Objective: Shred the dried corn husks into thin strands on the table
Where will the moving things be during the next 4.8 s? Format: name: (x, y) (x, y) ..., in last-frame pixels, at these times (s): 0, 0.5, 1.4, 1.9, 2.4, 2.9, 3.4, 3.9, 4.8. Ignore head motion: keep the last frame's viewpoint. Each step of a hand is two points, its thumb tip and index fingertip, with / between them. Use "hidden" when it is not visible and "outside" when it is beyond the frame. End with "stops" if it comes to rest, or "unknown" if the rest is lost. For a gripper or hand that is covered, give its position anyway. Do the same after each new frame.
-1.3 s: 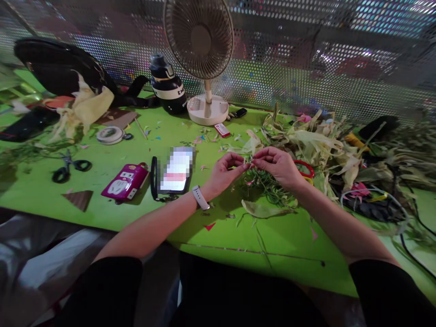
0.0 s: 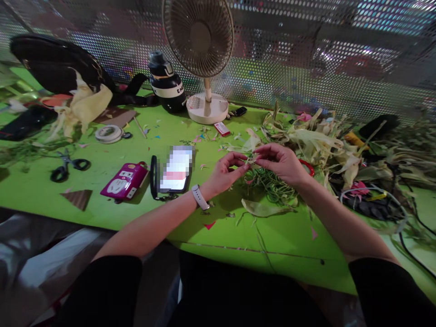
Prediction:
left hand: (252, 168)/(247, 161) (253, 169)/(249, 162) (252, 175)/(253, 167) (251, 169)/(252, 165) (247, 170)/(251, 168) (244, 163)/(245, 161) (240, 158)/(241, 156) (246, 165)/(246, 169) (255, 172)/(254, 167)
right hand: (254, 162)/(254, 154) (256, 163)/(256, 154) (256, 169)/(252, 161) (257, 166)/(254, 159) (255, 167)/(248, 158) (257, 151)/(257, 165) (267, 145)/(269, 156) (259, 152)/(263, 161) (254, 151)/(260, 163)

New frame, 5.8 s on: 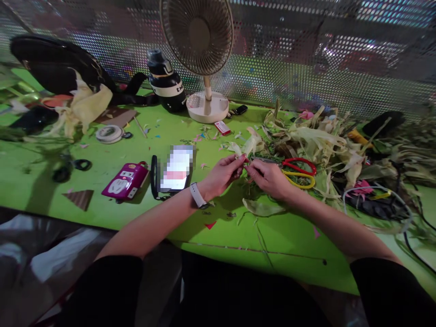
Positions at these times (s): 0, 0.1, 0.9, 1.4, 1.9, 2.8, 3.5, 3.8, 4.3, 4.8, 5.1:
small pale green corn husk strip: (245, 164) (246, 163) (252, 165) (251, 167) (246, 165) (255, 182) (251, 179) (254, 186) (255, 188) (251, 173) (250, 175)
left hand: (249, 157)/(245, 163) (249, 155)/(242, 164) (257, 171)/(251, 177) (251, 161)/(248, 171) (252, 163)/(244, 168) (263, 190)/(256, 195) (257, 182)/(253, 187) (260, 188)/(257, 190) (266, 198)/(260, 200) (251, 166)/(254, 176) (255, 172)/(252, 178)
right hand: (246, 169)/(253, 178) (248, 169)/(257, 177) (253, 157)/(256, 163) (259, 148)/(259, 165) (250, 171)/(258, 177) (247, 163)/(247, 165) (251, 166)/(258, 170) (244, 177)/(241, 168) (241, 173)/(242, 175) (255, 161)/(257, 168) (254, 166)/(257, 170)

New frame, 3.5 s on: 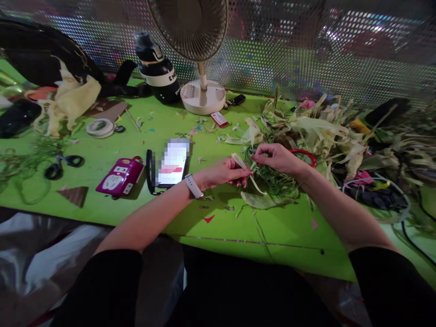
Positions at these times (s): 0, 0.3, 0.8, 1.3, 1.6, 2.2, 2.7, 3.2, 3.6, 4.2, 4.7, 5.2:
small pale green corn husk strip: (249, 172) (252, 179) (253, 181) (249, 166) (248, 168) (247, 160) (246, 160) (243, 160) (242, 158) (245, 154) stops
left hand: (255, 174)/(251, 180) (258, 180)/(255, 183) (264, 191)/(258, 193) (248, 158)/(252, 168) (253, 164)/(250, 171) (248, 154)/(248, 160) (249, 155)/(243, 161) (248, 153)/(240, 160) (243, 149)/(237, 155) (247, 154)/(246, 151) (250, 158)/(243, 144) (248, 156)/(243, 144)
right hand: (249, 159)/(257, 163) (242, 170)/(238, 161) (238, 166)/(239, 168) (253, 153)/(255, 161) (252, 158)/(256, 162) (255, 151)/(260, 156) (249, 165)/(251, 169) (243, 169)/(248, 173) (244, 165)/(249, 168) (246, 162)/(251, 166) (246, 163)/(246, 158) (249, 157)/(246, 158)

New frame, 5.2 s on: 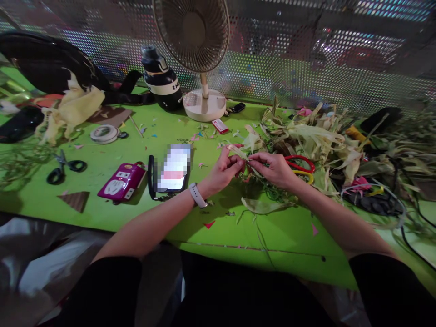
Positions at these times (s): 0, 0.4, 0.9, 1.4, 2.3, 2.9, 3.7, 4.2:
left hand: (249, 162)/(243, 150) (244, 157)/(245, 153) (246, 157)/(239, 170) (246, 157)/(239, 172) (253, 166)/(249, 171) (248, 157)/(241, 163) (251, 164)/(247, 164) (254, 165)/(245, 173)
right hand: (249, 163)/(246, 164) (249, 164)/(245, 164) (247, 167)/(242, 166) (246, 167)/(242, 163) (254, 157)/(254, 153) (251, 163)/(254, 167) (250, 154)/(253, 161) (249, 157)/(253, 160)

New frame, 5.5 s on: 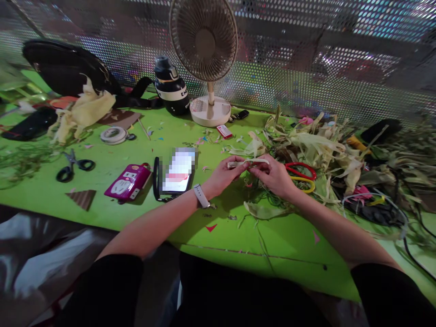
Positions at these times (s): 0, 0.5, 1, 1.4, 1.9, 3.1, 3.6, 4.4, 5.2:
small pale green corn husk strip: (248, 163) (247, 164) (248, 148) (245, 146) (238, 142) (240, 148) (243, 146) (244, 149) (239, 145)
left hand: (251, 164)/(246, 166) (251, 163)/(242, 163) (232, 150)/(232, 146) (244, 143)/(245, 141) (241, 140)/(238, 140) (237, 145)/(232, 141) (243, 147)/(237, 145) (244, 148)/(243, 144) (239, 143)/(233, 144)
right hand: (249, 170)/(253, 167) (244, 175)/(248, 173) (252, 153)/(258, 156) (242, 150)/(243, 152) (243, 156)/(242, 157) (246, 152)/(240, 152) (249, 145)/(247, 149) (245, 148)/(248, 152) (246, 158)/(235, 155)

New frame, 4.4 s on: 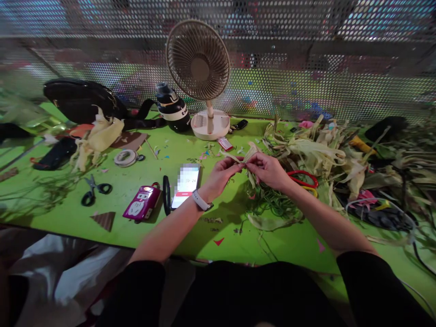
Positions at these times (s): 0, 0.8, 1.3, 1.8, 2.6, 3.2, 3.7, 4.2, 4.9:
left hand: (244, 165)/(243, 160) (239, 160)/(234, 160) (239, 161)/(237, 159) (240, 164)/(238, 161) (248, 170)/(246, 166) (245, 166)/(239, 159) (244, 164)/(239, 158) (243, 163)/(240, 159) (250, 174)/(247, 170)
right hand: (245, 165)/(249, 166) (247, 172)/(237, 170) (252, 170)/(241, 172) (251, 173)/(241, 175) (247, 163)/(248, 163) (245, 163)/(249, 163) (247, 160)/(248, 160) (252, 164)/(251, 164) (251, 168)/(246, 170)

